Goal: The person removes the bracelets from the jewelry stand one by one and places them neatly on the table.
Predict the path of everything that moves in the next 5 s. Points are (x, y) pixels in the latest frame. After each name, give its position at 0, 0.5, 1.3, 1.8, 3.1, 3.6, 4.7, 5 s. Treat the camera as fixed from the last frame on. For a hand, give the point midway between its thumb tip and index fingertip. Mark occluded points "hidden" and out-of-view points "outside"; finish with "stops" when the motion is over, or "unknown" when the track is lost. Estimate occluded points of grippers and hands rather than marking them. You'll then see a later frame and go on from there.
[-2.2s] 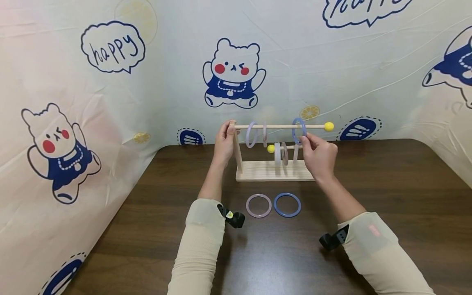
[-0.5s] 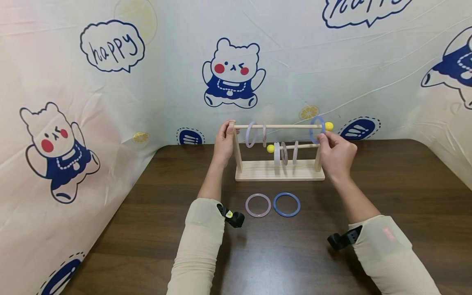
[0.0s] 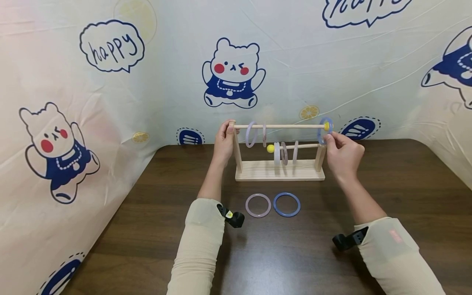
blue bangle bracelet: (325, 131) (334, 130) (343, 123) (331, 130) (321, 161) (321, 173) (318, 196) (318, 198)
right hand: (323, 132) (331, 132) (344, 126) (335, 132) (326, 160) (325, 171) (321, 191) (320, 193)

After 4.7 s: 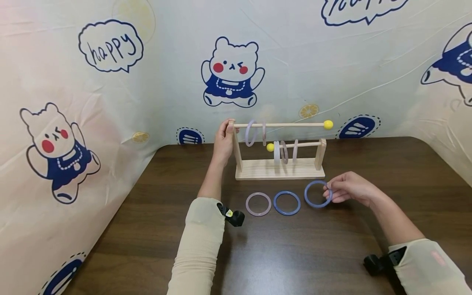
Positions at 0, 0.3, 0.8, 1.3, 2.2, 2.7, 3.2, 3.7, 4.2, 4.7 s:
right hand: (321, 189) (320, 191) (321, 197) (322, 198) (320, 196) (318, 195) (313, 189) (308, 177) (303, 167) (298, 160)

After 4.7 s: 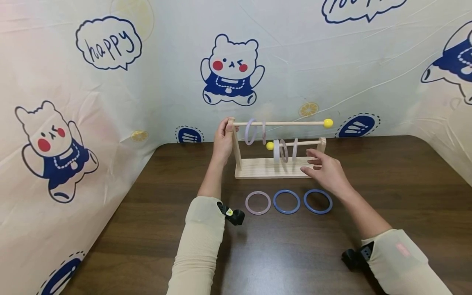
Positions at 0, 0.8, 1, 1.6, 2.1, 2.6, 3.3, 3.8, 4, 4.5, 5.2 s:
pale pink bangle bracelet: (264, 134) (264, 134) (264, 134) (264, 134) (264, 134) (264, 134) (264, 133) (265, 133) (265, 132) (269, 128) (272, 127)
right hand: (298, 159) (288, 152) (286, 151) (275, 145) (266, 135) (259, 131) (256, 134) (257, 135) (258, 135) (262, 132) (265, 133)

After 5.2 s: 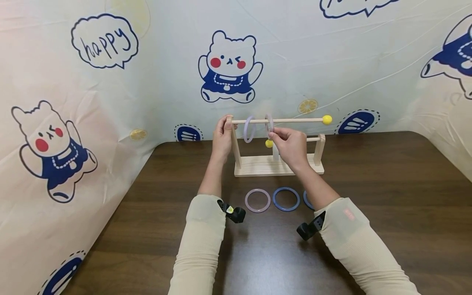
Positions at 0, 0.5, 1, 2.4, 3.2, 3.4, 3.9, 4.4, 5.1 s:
pale pink bangle bracelet: (270, 125) (272, 124) (276, 126) (284, 125) (289, 124) (291, 124) (293, 123) (295, 122) (300, 121)
right hand: (263, 131) (265, 132) (268, 132) (276, 132) (283, 130) (286, 130) (287, 129) (291, 130) (296, 128)

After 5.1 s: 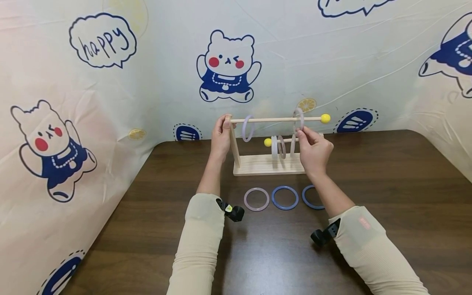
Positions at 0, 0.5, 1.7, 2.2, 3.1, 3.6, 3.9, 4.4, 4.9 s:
pale pink bangle bracelet: (299, 120) (302, 120) (311, 120) (317, 121) (331, 123) (339, 129) (341, 134) (344, 138) (340, 142)
right hand: (294, 127) (297, 127) (305, 126) (313, 127) (328, 128) (340, 131) (342, 136) (345, 141) (344, 145)

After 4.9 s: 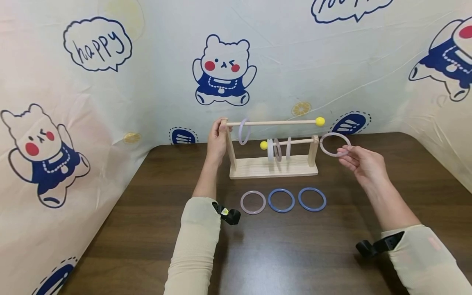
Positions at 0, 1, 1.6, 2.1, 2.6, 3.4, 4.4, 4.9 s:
pale pink bangle bracelet: (335, 144) (338, 162) (339, 181) (339, 189) (341, 195) (343, 197) stops
right hand: (339, 147) (341, 162) (343, 177) (342, 185) (343, 191) (349, 195) (339, 191) (328, 187)

